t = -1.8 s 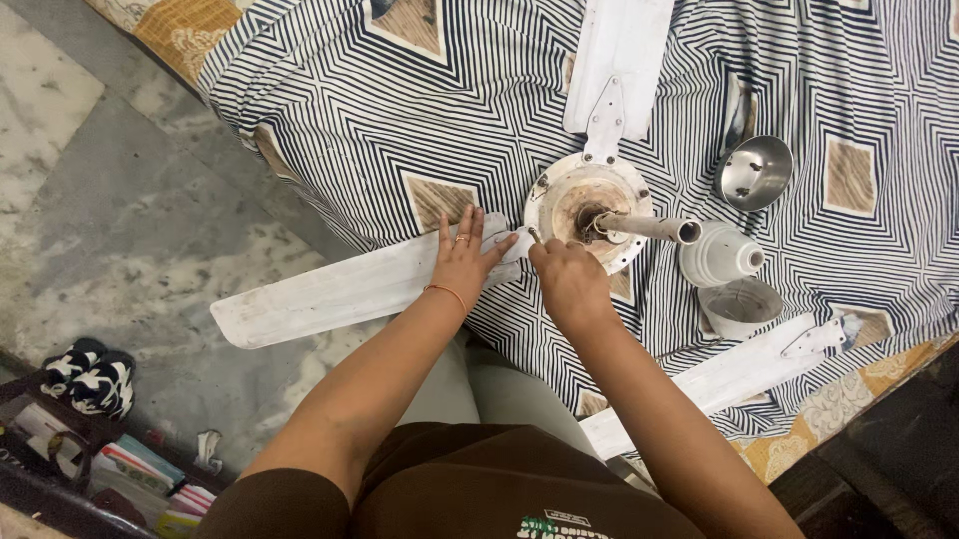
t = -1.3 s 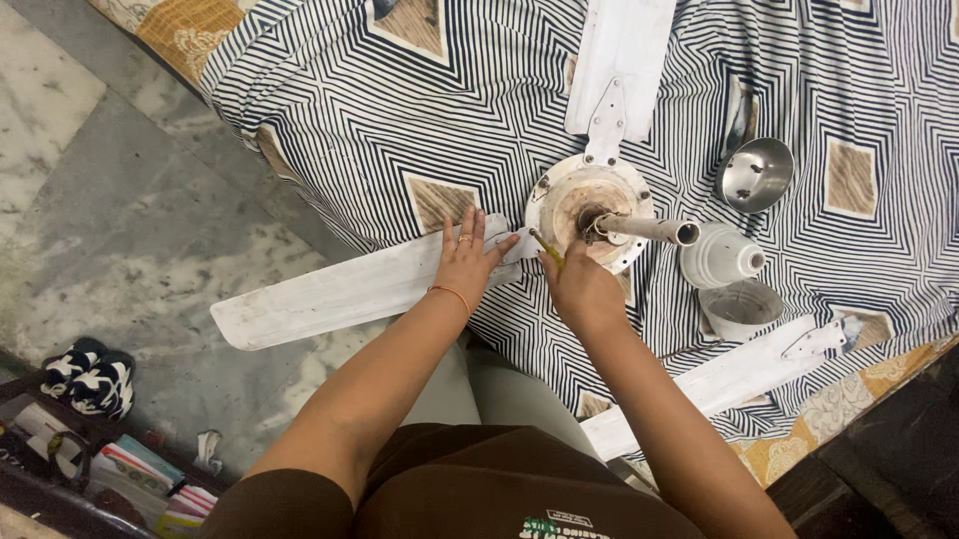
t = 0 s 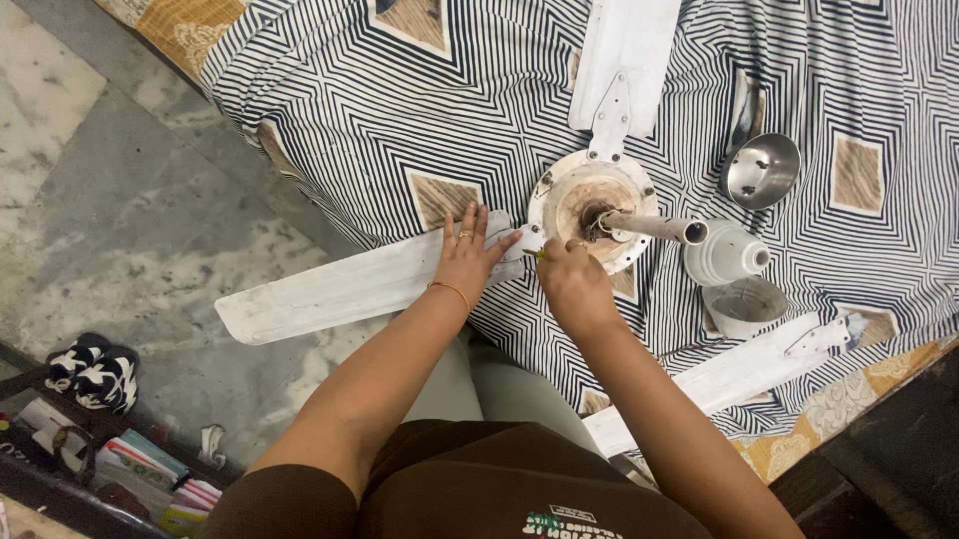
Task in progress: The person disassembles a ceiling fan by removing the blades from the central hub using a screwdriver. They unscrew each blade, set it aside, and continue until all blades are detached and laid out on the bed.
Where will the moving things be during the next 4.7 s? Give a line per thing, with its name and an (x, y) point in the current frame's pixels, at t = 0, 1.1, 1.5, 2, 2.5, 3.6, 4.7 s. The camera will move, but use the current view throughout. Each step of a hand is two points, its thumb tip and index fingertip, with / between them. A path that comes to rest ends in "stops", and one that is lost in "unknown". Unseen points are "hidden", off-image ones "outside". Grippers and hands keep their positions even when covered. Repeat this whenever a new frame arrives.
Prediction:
white fan blade: (367, 283) (367, 283) (367, 283) (367, 283) (386, 280) (467, 511) (707, 531)
yellow screwdriver: (538, 253) hidden hidden (582, 301) stops
small metal screw: (535, 228) hidden hidden hidden (550, 323) hidden hidden
left hand: (480, 264)/(521, 232) (482, 261)/(522, 232) (485, 259)/(523, 232) (474, 265)/(524, 234) (493, 297)/(530, 234) outside outside/(760, 536)
right hand: (558, 274)/(554, 274) (539, 242)/(543, 235) (533, 237)/(538, 229) (556, 255)/(564, 251) (558, 315)/(562, 302) (457, 529)/(476, 520) outside/(713, 538)

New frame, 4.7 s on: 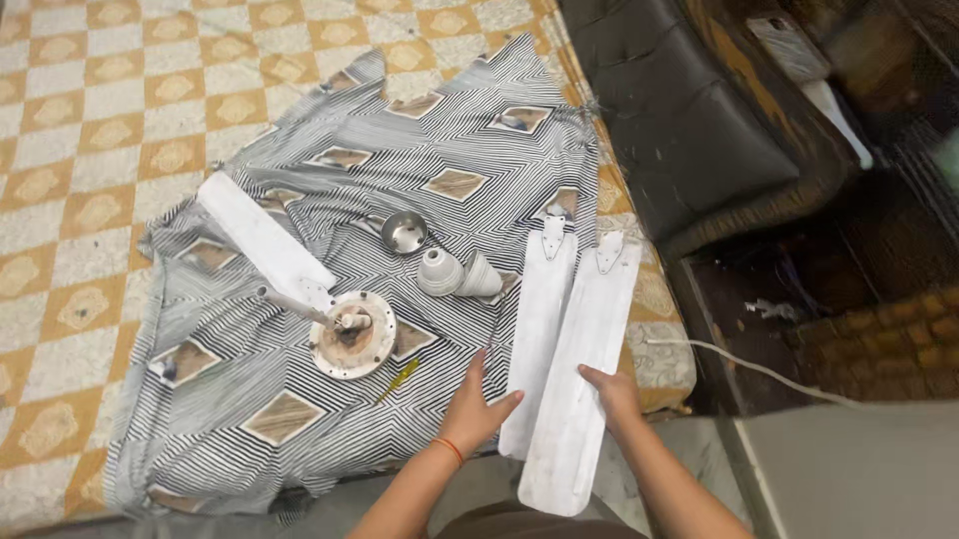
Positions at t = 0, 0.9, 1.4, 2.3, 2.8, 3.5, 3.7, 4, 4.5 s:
white fan blade: (581, 374) (553, 309) stops
small metal screw: hidden hidden (408, 415) outside outside outside outside (232, 530) (311, 402)
left hand: (520, 395)/(477, 348) (494, 371)/(494, 351) (386, 433)/(393, 416) outside outside outside outside/(214, 537) outside/(218, 527) (249, 454)/(244, 432)
right hand: (581, 371)/(585, 372) (569, 335)/(558, 332) (413, 410)/(393, 362) outside outside outside/(215, 534) outside/(232, 538) (241, 528)/(246, 520) (319, 393)/(323, 392)

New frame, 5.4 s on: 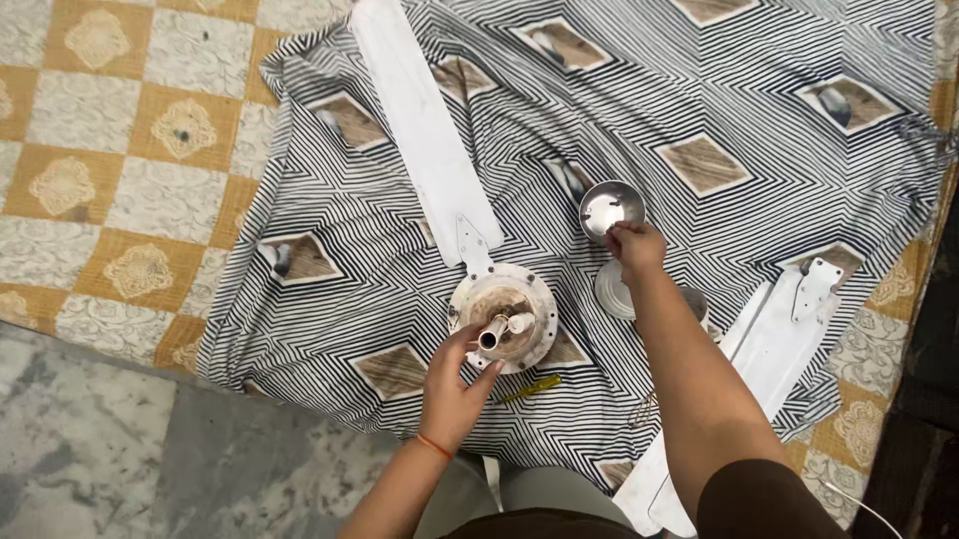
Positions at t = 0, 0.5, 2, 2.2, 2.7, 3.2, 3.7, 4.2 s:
ceiling fan motor hub with rod and blade: (503, 316) (508, 318) (388, 364) (381, 366) (371, 368) (355, 369) (347, 374) (340, 378)
yellow screwdriver: (532, 388) (532, 388) (439, 313) (433, 305) (424, 303) (402, 300) (417, 299) (430, 298)
left hand: (498, 365)/(478, 327) (507, 361)/(470, 313) (397, 397)/(388, 403) (392, 406)/(385, 402) (398, 406)/(382, 358) (397, 415)/(396, 376) (396, 414)/(396, 388) (399, 413)/(401, 391)
right hand: (618, 229)/(619, 225) (573, 362)/(575, 346) (441, 319)/(451, 312) (425, 313)/(442, 308) (413, 309)/(433, 304) (412, 314)/(413, 311) (411, 303)/(422, 297) (421, 294)/(427, 309)

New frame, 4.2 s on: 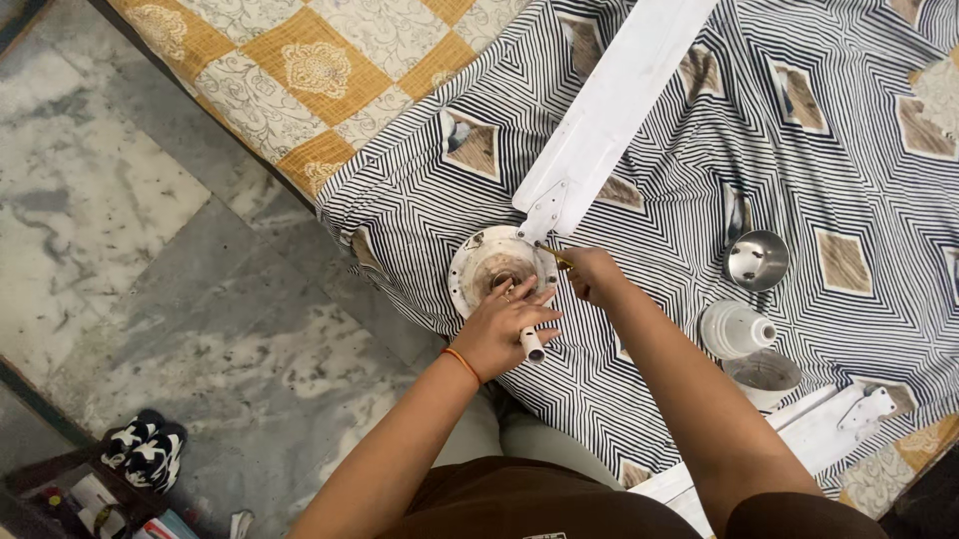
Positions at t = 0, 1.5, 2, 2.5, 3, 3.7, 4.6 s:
left hand: (556, 339)/(554, 322) (556, 337)/(556, 317) (557, 336)/(558, 316) (555, 333)/(557, 314) (557, 331)/(557, 313) (556, 330)/(553, 313) (556, 333)/(563, 295)
right hand: (560, 250)/(558, 266) (568, 259)/(573, 264) (569, 261)/(573, 266) (547, 277)/(538, 265) (556, 259)/(557, 252) (556, 277)/(548, 264) (566, 273)/(560, 265)

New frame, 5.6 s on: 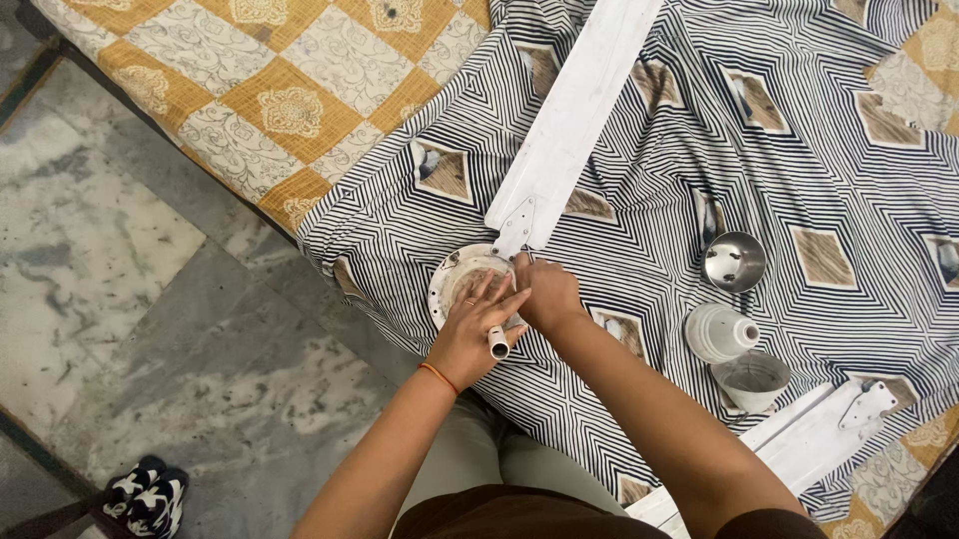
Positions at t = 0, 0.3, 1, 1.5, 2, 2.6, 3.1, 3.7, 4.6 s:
yellow screwdriver: hidden (517, 264) (519, 263) (521, 262) (522, 266) (526, 267) (515, 264) (577, 283) hidden
right hand: (517, 286)/(527, 275) (524, 279)/(531, 278) (528, 270)/(528, 265) (531, 267)/(537, 267) (526, 272)/(537, 263) (527, 275)/(536, 259) (533, 282)/(531, 274) (574, 290)/(591, 284) (512, 279)/(505, 261)

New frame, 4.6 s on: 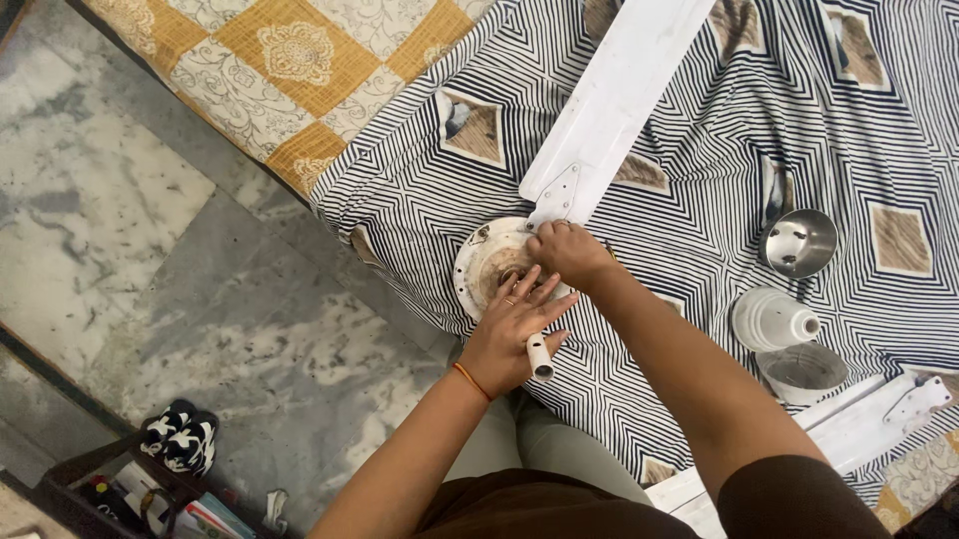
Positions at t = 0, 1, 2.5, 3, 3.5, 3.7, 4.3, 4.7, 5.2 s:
ceiling fan motor hub with rod and blade: (511, 274) (511, 274) (511, 274) (511, 274) (511, 274) (511, 274) (511, 274) (535, 325) (516, 319)
yellow screwdriver: hidden (615, 335) (615, 335) (615, 335) (615, 335) (615, 335) (615, 335) (645, 336) (636, 317)
small metal screw: hidden (681, 450) outside outside (758, 436) (771, 356) hidden hidden hidden
left hand: (566, 335)/(574, 296) (592, 403)/(590, 388) outside outside (783, 492)/(812, 459) (756, 437)/(779, 407) (651, 415)/(661, 400) (606, 398)/(578, 383) (506, 334)/(496, 299)
right hand: (549, 261)/(543, 240) (663, 434)/(669, 423) outside/(820, 536) (787, 529)/(782, 513) (755, 427)/(752, 420) (771, 349)/(770, 348) (669, 339)/(672, 331) (630, 365)/(646, 356) (651, 324)/(648, 321)

